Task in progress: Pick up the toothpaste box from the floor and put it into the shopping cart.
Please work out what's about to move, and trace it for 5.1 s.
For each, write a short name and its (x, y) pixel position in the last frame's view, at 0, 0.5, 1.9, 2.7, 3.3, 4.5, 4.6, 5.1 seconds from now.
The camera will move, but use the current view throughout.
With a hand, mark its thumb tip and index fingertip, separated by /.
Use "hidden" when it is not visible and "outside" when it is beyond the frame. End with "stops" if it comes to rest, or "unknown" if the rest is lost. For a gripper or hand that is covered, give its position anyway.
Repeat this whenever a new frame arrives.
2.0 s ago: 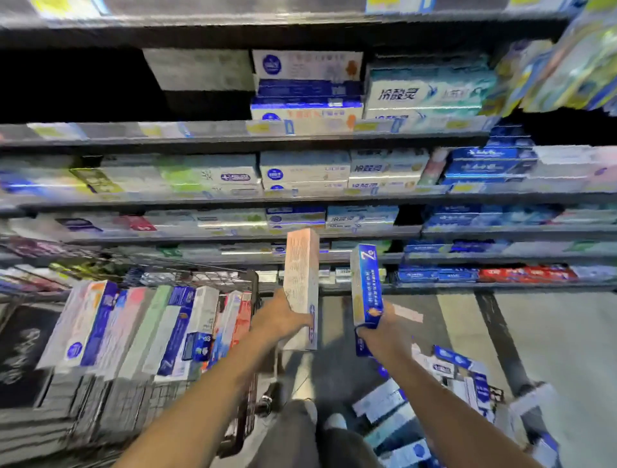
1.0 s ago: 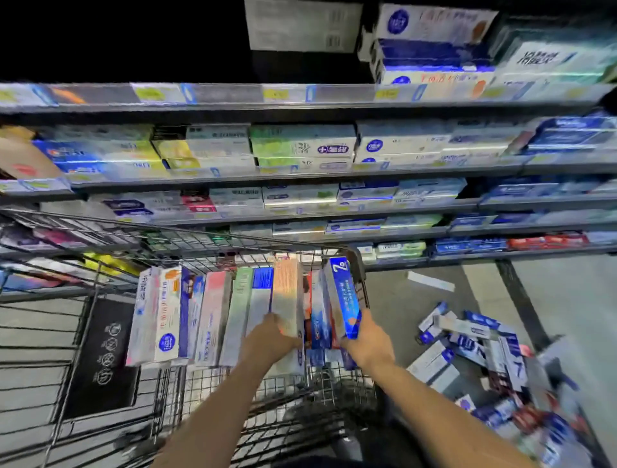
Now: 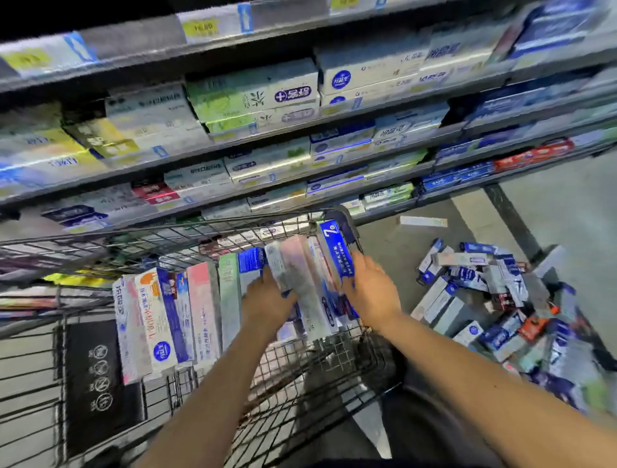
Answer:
white toothpaste box with barcode: (429, 298) hidden (433, 295) (489, 276) (570, 292) outside outside outside
white and blue toothpaste box with orange print: (465, 337) hidden (464, 334) (550, 305) outside (312, 412) (287, 426) (170, 391)
left hand: (298, 288)/(266, 268) (435, 269)/(422, 223) (422, 318)/(414, 307) (478, 312)/(464, 305) (563, 348)/(523, 332) outside outside outside
right hand: (343, 277)/(352, 251) (513, 319)/(527, 288) (441, 341)/(453, 351) (529, 331)/(541, 327) outside (313, 436)/(325, 397) (292, 449)/(307, 403) (183, 415)/(213, 369)

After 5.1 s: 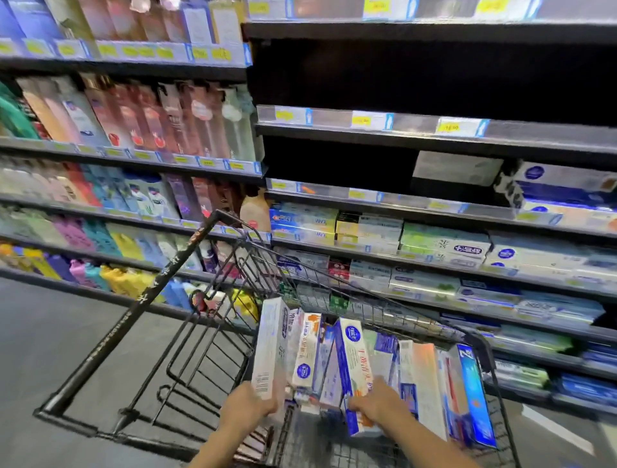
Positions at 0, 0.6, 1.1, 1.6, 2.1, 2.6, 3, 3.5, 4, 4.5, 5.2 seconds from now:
white toothpaste box with barcode: (270, 357) (280, 332) stops
white and blue toothpaste box with orange print: (356, 374) (304, 346) (305, 341) (302, 334) stops
left hand: (281, 406)/(266, 401) (281, 353)/(271, 355) (283, 358)/(272, 341) (365, 330)/(364, 300) outside outside outside outside outside outside outside
right hand: (344, 403)/(364, 390) (288, 358)/(308, 354) (299, 354)/(315, 349) (391, 367)/(419, 354) outside outside outside outside outside outside outside

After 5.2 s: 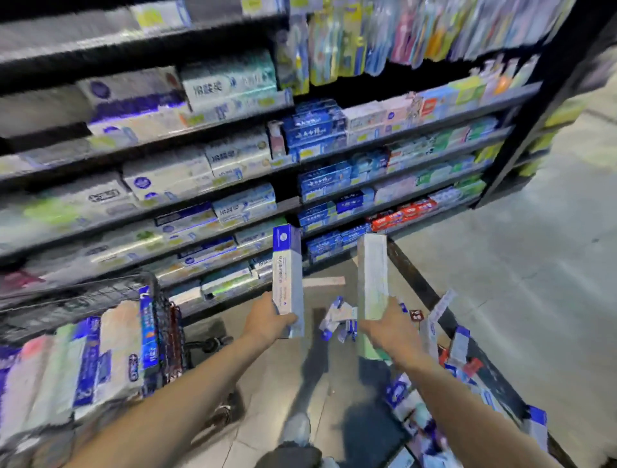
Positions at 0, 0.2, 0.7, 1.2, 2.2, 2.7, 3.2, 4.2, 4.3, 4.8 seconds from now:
slim white toothpaste box with blue end: (287, 280) (238, 282) (23, 353) outside (8, 374) (9, 365) (2, 356) stops
pale green toothpaste box: (372, 294) (328, 280) (113, 337) outside outside outside hidden hidden hidden hidden
left hand: (296, 318)/(281, 302) (252, 322)/(233, 307) (17, 410)/(8, 398) outside outside outside outside outside/(235, 428) outside/(255, 430) (333, 371)/(343, 344)
right hand: (357, 323)/(375, 309) (324, 314)/(340, 300) (128, 368)/(153, 351) outside outside/(33, 371) outside/(36, 361) outside/(1, 345) outside outside outside

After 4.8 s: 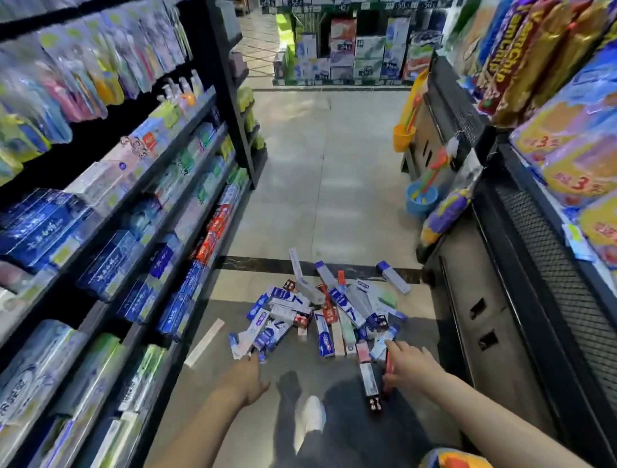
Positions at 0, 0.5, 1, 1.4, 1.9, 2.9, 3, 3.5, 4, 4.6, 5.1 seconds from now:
blue and white Crest 7 toothpaste box: (346, 307) (346, 307) (346, 307) (348, 310) (345, 278) (347, 280) (337, 314) outside hidden outside outside
silver toothpaste box with dark blue end: (360, 303) (360, 303) (360, 303) (358, 303) (376, 283) (414, 271) (408, 291) outside hidden outside outside
left hand: (268, 379)/(257, 356) (312, 312)/(305, 309) (329, 303)/(330, 297) (336, 300)/(341, 291) (333, 288)/(324, 280) (358, 297)/(342, 324) (355, 328)/(332, 357) outside unknown
right hand: (382, 374)/(385, 336) (388, 328)/(395, 316) (372, 324)/(379, 316) (368, 321)/(372, 316) (384, 302)/(390, 298) (419, 305)/(431, 289) (414, 328)/(425, 305) outside outside outside outside

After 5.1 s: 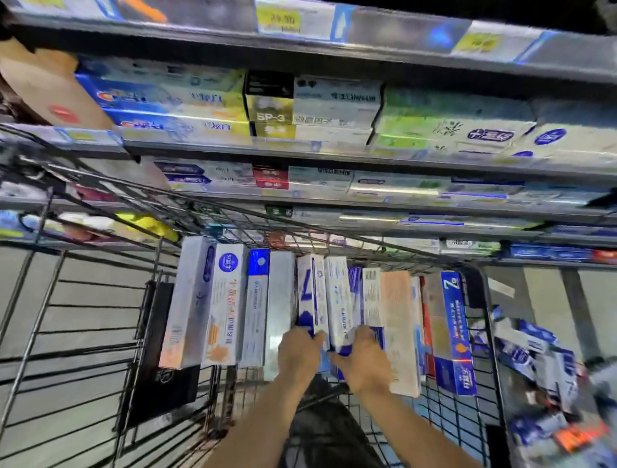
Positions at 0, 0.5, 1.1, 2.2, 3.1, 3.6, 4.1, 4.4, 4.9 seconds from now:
blue and white Crest 7 toothpaste box: (312, 307) (306, 319) hidden hidden hidden hidden hidden hidden hidden
pale pink toothpaste box: (501, 288) (501, 288) (501, 288) (501, 288) (501, 288) (495, 285) (508, 290) (581, 295) outside
floral tea toothpaste box with purple logo: (519, 336) (519, 336) (519, 336) (519, 336) (519, 336) (505, 339) (530, 330) (616, 325) outside
left hand: (320, 331)/(311, 341) (297, 339)/(292, 322) outside/(347, 421) outside (541, 304)/(532, 290) (483, 291)/(487, 277) (492, 296)/(491, 283) (568, 309)/(558, 296) outside
right hand: (328, 350)/(356, 332) (350, 347)/(366, 325) outside/(500, 463) outside (610, 374)/(612, 358) (533, 371)/(527, 346) (547, 350)/(553, 334) outside outside

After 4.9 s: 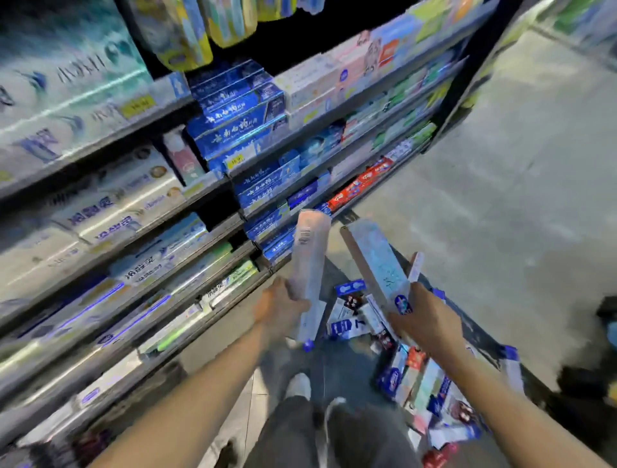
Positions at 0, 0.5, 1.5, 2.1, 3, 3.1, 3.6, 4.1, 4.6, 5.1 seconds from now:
pale pink toothpaste box: (308, 270) (310, 419) outside outside outside hidden hidden hidden hidden hidden
floral tea toothpaste box with purple logo: (380, 267) (444, 380) outside outside outside outside hidden hidden hidden hidden
left hand: (310, 303)/(293, 289) outside/(300, 436) outside outside outside outside outside/(247, 450) (363, 424)/(354, 378) (383, 324)/(379, 311) (362, 318)/(371, 308)
right hand: (387, 309)/(410, 303) (442, 456)/(473, 421) outside outside outside outside outside (490, 452)/(507, 415) (451, 339)/(461, 336) (407, 329)/(417, 333)

